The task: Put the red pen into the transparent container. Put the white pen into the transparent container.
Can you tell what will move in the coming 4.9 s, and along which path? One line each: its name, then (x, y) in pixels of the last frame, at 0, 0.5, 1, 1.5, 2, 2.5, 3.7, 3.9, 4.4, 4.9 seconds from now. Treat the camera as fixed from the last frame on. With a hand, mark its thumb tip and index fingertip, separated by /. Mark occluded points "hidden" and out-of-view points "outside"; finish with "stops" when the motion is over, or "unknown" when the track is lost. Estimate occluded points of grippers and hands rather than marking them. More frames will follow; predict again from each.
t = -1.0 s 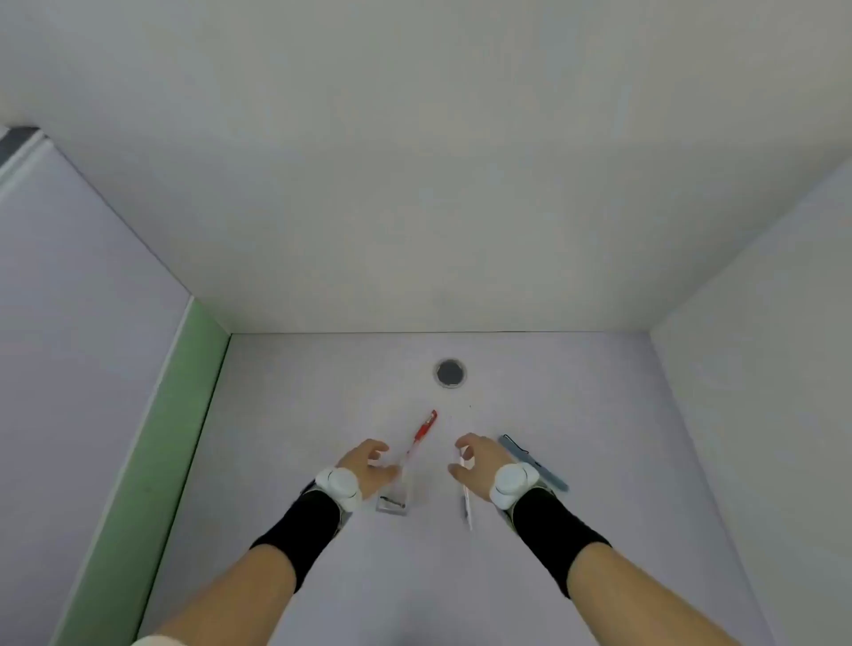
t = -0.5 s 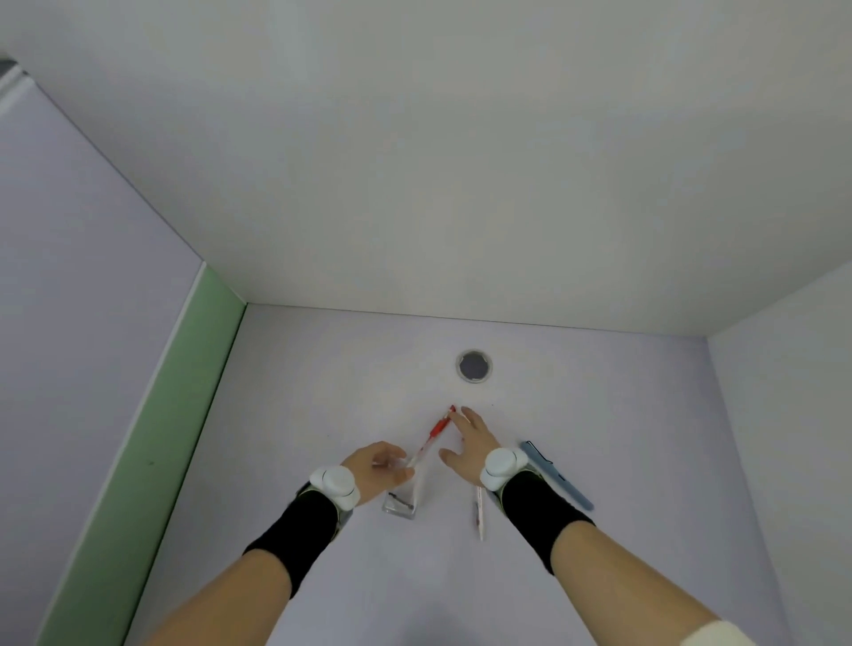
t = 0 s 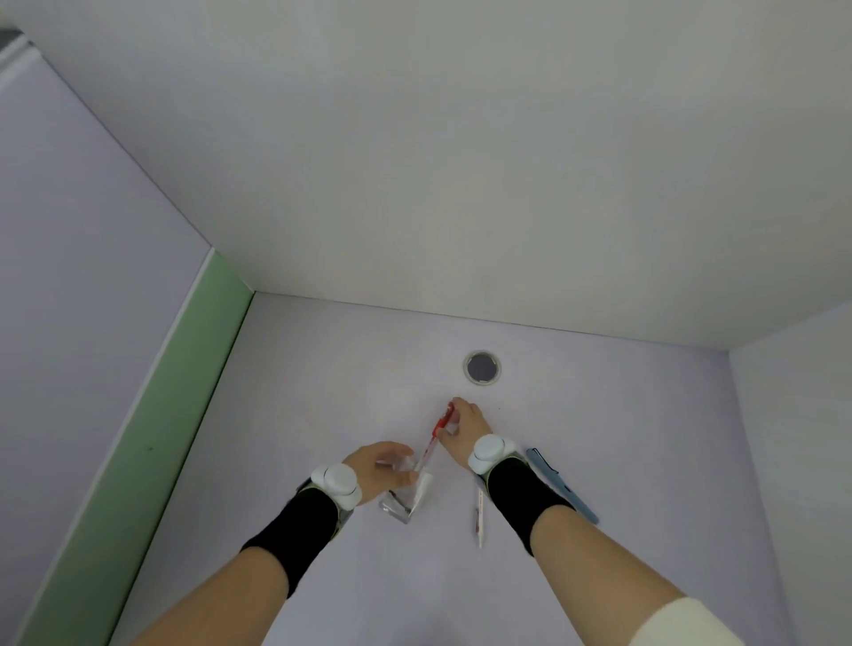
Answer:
red pen: (437, 432) (428, 435) (434, 428) (430, 440) (443, 453) stops
white pen: (481, 514) (481, 514) (481, 514) (481, 514) (481, 514) (481, 514) (450, 450) (437, 463) (436, 495) (478, 508)
transparent container: (407, 493) (412, 493) (424, 482) (417, 458) (417, 458) (419, 457) (421, 461) (424, 461) (423, 466) (430, 467)
left hand: (418, 478)/(415, 459) (424, 481)/(422, 457) (423, 480)/(413, 459) (419, 479)/(407, 439) (414, 488)/(414, 428) (411, 491)/(415, 429) (414, 484)/(410, 437) (409, 484)/(407, 439) (410, 484)/(409, 440) (419, 493)/(414, 446)
right hand: (440, 432)/(452, 403) (422, 448)/(429, 436) (426, 447)/(432, 442) (423, 445)/(423, 451) (439, 434)/(428, 450) (476, 467)/(482, 463) (461, 427)/(459, 426) (449, 445)/(443, 441) (476, 440)/(472, 438) (537, 468)/(537, 462)

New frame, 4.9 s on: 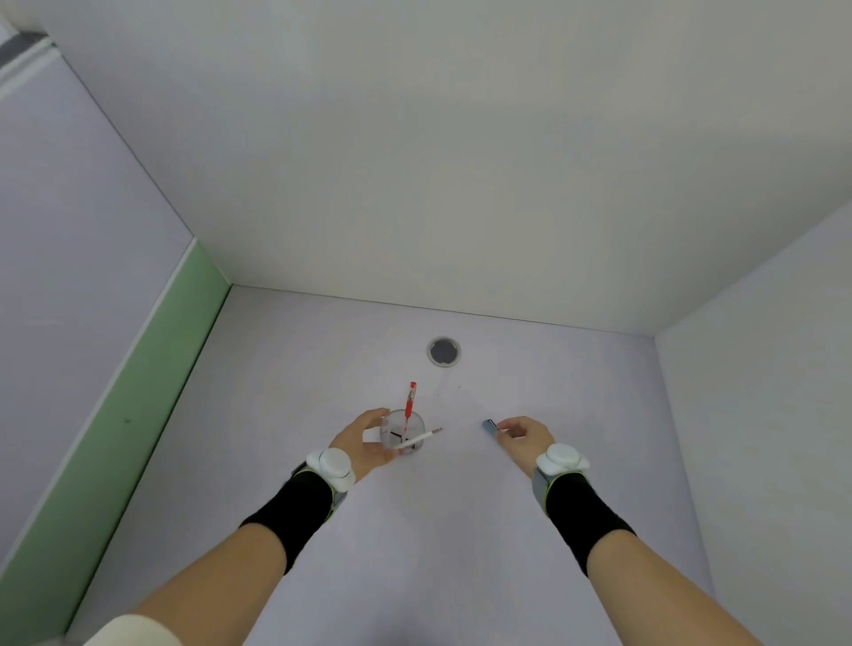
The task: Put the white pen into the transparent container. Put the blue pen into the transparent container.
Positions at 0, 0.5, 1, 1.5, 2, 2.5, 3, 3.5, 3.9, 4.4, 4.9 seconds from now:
red pen: (409, 409) (409, 409) (409, 409) (409, 409) (409, 409) (409, 409) (409, 409) (444, 396) (444, 371) (439, 336) (438, 340)
white pen: (418, 438) (418, 438) (418, 438) (418, 438) (418, 438) (418, 438) (418, 438) (460, 431) (461, 406) (454, 365) (453, 372)
blue pen: (513, 446) (502, 441) (505, 415) (442, 391) (433, 410) (421, 431) (421, 431) (426, 431) (424, 406) (424, 371) (417, 373)
transparent container: (402, 432) (401, 425) (432, 430) (437, 429) (437, 429) (437, 429) (437, 429) (443, 428) (441, 402) (437, 366) (434, 370)
left hand: (392, 457)/(387, 417) (394, 448)/(383, 416) (419, 449)/(408, 421) (427, 398)/(420, 379) (425, 404)/(428, 400) (416, 438)/(416, 413) (424, 450)/(416, 412) (430, 451)/(430, 414) (428, 424)/(421, 393) (417, 387)/(416, 360) (413, 390)/(413, 364)
right hand: (498, 435)/(498, 430) (497, 442)/(499, 435) (500, 411)/(500, 405) (438, 389)/(436, 379) (443, 399)/(438, 392) (478, 403)/(469, 397) (469, 447)/(461, 412) (453, 458)/(451, 414) (446, 435)/(446, 390) (437, 393)/(450, 363) (434, 399)/(450, 372)

